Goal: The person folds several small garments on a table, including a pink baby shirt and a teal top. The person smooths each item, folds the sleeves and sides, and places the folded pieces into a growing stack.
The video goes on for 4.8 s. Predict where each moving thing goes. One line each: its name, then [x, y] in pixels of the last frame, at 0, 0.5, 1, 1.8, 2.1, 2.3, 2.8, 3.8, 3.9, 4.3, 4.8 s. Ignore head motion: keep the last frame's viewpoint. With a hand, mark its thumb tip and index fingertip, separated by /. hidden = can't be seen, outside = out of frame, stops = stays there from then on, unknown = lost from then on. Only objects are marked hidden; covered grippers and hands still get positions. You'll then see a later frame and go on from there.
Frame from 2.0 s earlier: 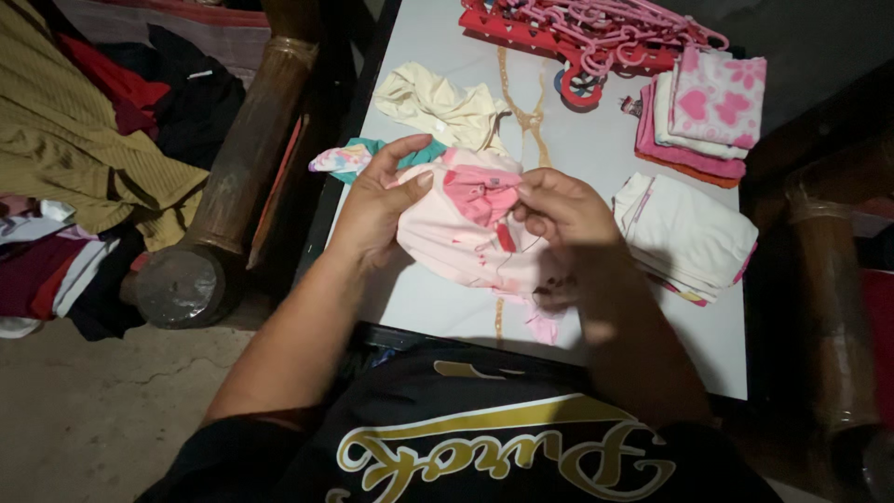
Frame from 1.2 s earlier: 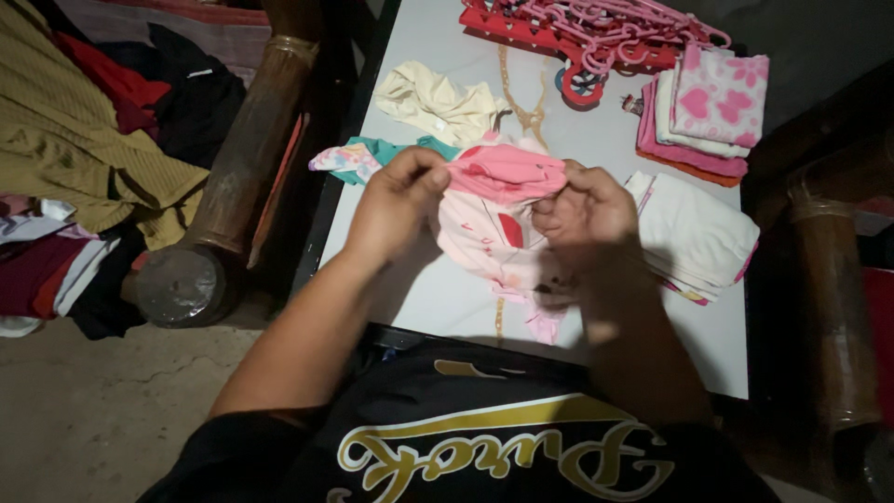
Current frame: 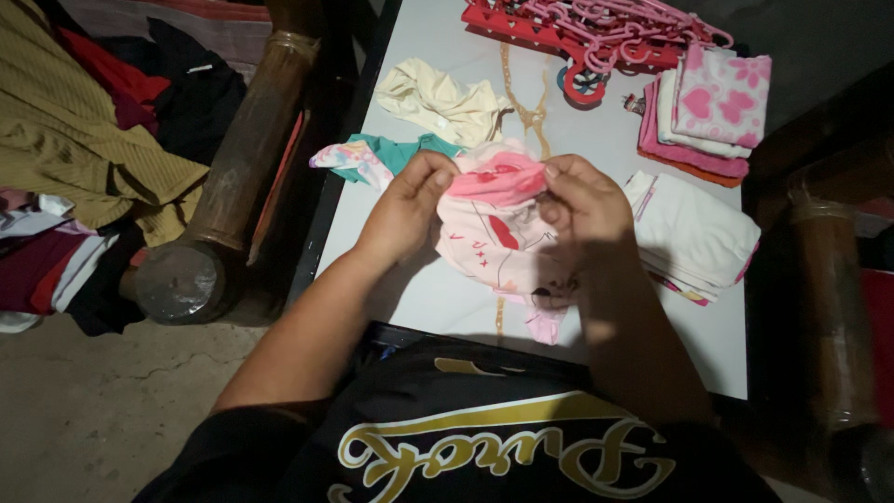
left hand: [451, 175]/[456, 183] [499, 199]/[486, 188] [469, 182]/[462, 182] [456, 182]/[454, 177] [470, 194]/[465, 188] [469, 198]/[462, 195] [454, 192]/[452, 173] [459, 166]/[469, 170] [466, 170]/[473, 176] [504, 223]/[491, 186] [468, 195]/[459, 175]
right hand: [550, 174]/[543, 176] [520, 185]/[518, 183] [541, 186]/[542, 188] [561, 158]/[557, 149] [526, 181]/[526, 165] [511, 192]/[511, 180] [521, 199]/[514, 189] [522, 195]/[518, 185] [505, 205]/[510, 189] [538, 184]/[531, 188] [573, 172]/[540, 182]

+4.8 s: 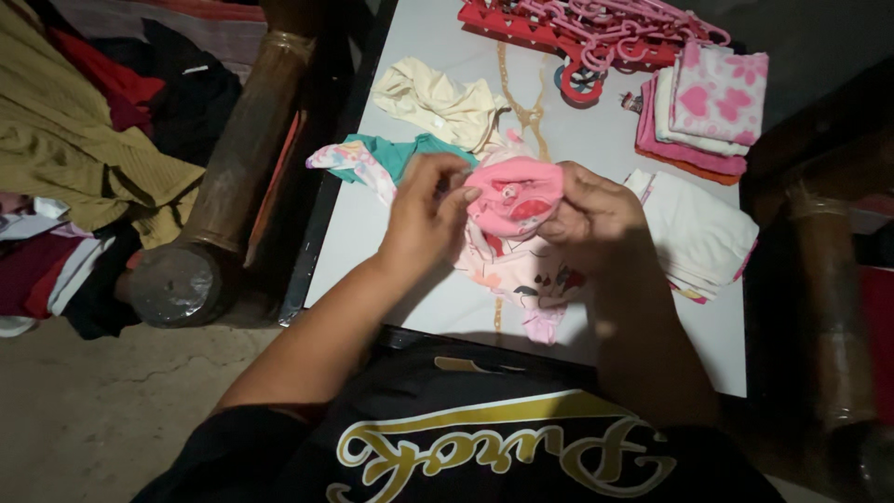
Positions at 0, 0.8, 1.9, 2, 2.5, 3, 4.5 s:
light pink baby shirt with darker pink sleeves: [513, 228] [497, 223] [478, 221] [481, 222] [486, 223] [490, 220] [426, 215]
left hand: [470, 191]/[461, 171] [444, 165]/[450, 162] [448, 168]/[448, 162] [453, 174]/[453, 167] [440, 167]/[437, 166] [475, 197]/[444, 191] [386, 137]/[395, 147]
right hand: [575, 168]/[542, 178] [557, 163]/[541, 172] [496, 201]/[495, 186] [500, 198]/[506, 171] [511, 172]/[517, 172] [522, 155]/[524, 156] [462, 145]/[464, 146]

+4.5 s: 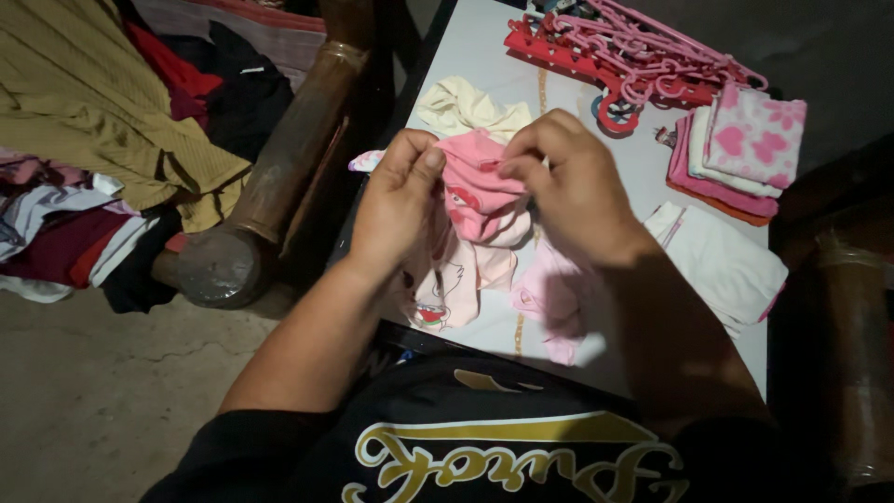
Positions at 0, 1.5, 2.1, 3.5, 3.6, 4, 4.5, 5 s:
light pink baby shirt with darker pink sleeves: [469, 228] [465, 219] [465, 213] [453, 214] [455, 213] [454, 208] [451, 210] [448, 214]
left hand: [439, 152]/[446, 161] [431, 149]/[440, 159] [423, 144]/[422, 162] [432, 128]/[437, 128] [419, 122]/[428, 127] [383, 111]/[402, 110] [393, 117]/[413, 122] [423, 138]/[409, 128]
right hand: [512, 165]/[514, 167] [491, 171]/[487, 158] [534, 135]/[539, 131] [469, 135]/[479, 129] [476, 121]/[476, 122] [490, 104]/[502, 71] [459, 118]/[462, 115] [479, 81]/[475, 83]

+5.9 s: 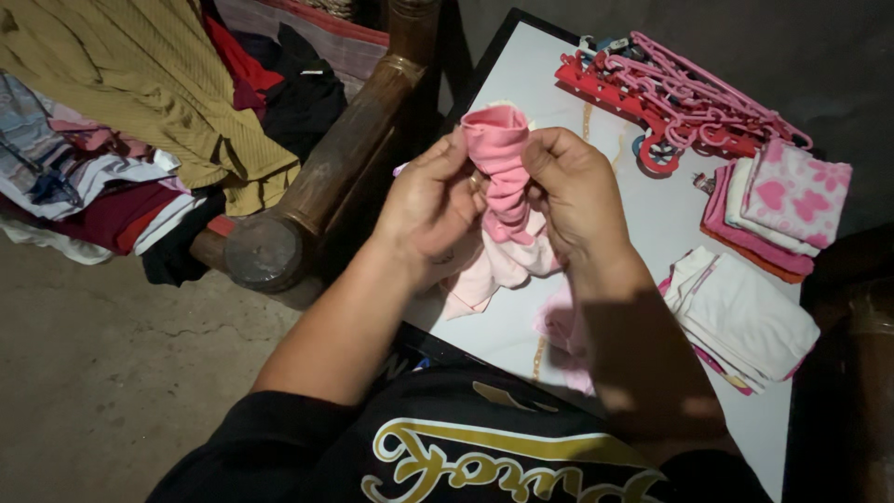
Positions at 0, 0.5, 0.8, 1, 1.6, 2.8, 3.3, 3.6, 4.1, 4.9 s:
light pink baby shirt with darker pink sleeves: [500, 228] [499, 230] [483, 221] [478, 220] [654, 194] [540, 255] [536, 260] [519, 242] [523, 238] [544, 238]
left hand: [458, 134]/[478, 132] [494, 144]/[479, 143] [413, 85]/[413, 84] [382, 54]/[381, 47] [284, 34]/[274, 70] [547, 244]/[538, 242] [549, 253]/[534, 237] [521, 206]/[522, 208] [500, 185]/[501, 183] [540, 241]/[542, 199]
right hand: [528, 138]/[521, 147] [521, 145]/[516, 150] [531, 173]/[538, 143] [507, 223]/[516, 209] [782, 152]/[780, 129] [588, 263]/[609, 274] [558, 238]/[556, 237] [548, 246]/[552, 233] [574, 224]/[579, 218] [593, 219]/[587, 217]

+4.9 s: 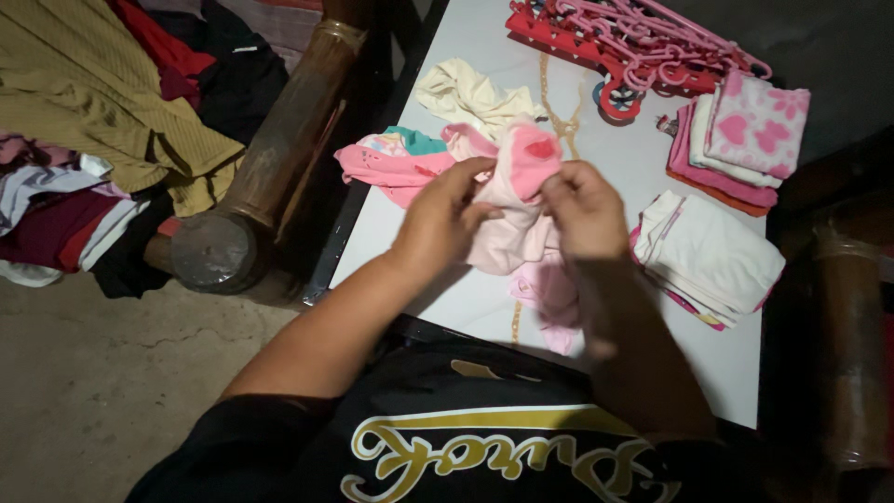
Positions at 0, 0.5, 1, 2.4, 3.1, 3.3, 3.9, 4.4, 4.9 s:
left hand: [498, 210]/[494, 164] [466, 194]/[465, 160] [511, 190]/[511, 183] [484, 175]/[479, 166] [490, 184]/[486, 192] [493, 184]/[493, 192] [447, 146]/[451, 147] [479, 171]/[471, 153] [516, 213]/[495, 189]
right hand: [553, 178]/[546, 176] [595, 177]/[588, 184] [537, 191]/[543, 174] [567, 171]/[553, 176] [556, 186]/[573, 177] [515, 218]/[528, 202] [538, 206]/[536, 191] [551, 178]/[534, 182] [557, 184]/[537, 180]

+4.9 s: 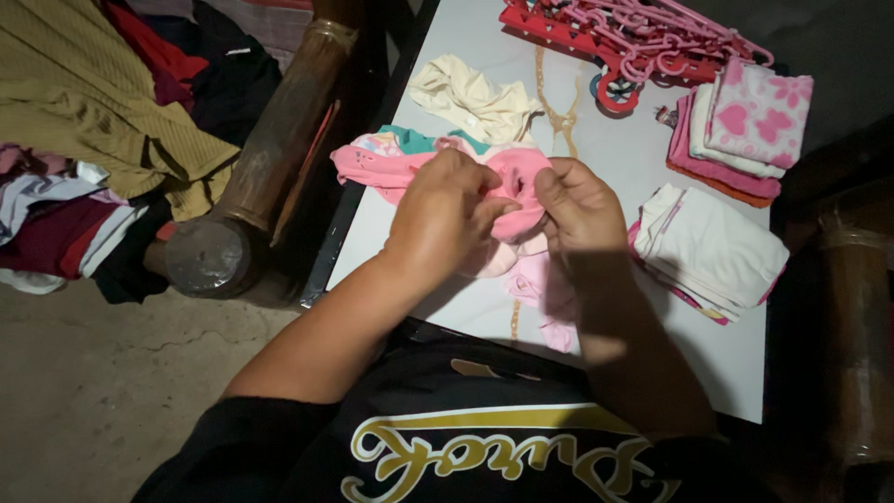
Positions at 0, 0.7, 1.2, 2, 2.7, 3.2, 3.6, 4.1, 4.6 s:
left hand: [509, 208]/[488, 185] [487, 185]/[481, 183] [477, 183]/[474, 166] [481, 187]/[477, 171] [474, 162]/[475, 168] [438, 147]/[446, 160] [476, 184]/[482, 173] [476, 192]/[479, 171] [483, 215]/[495, 185]
right hand: [550, 178]/[530, 175] [542, 178]/[539, 169] [520, 191]/[523, 171] [552, 178]/[544, 179] [559, 180]/[560, 177] [566, 184]/[554, 188] [546, 185]/[540, 185] [551, 183]/[545, 185] [525, 200]/[526, 185]

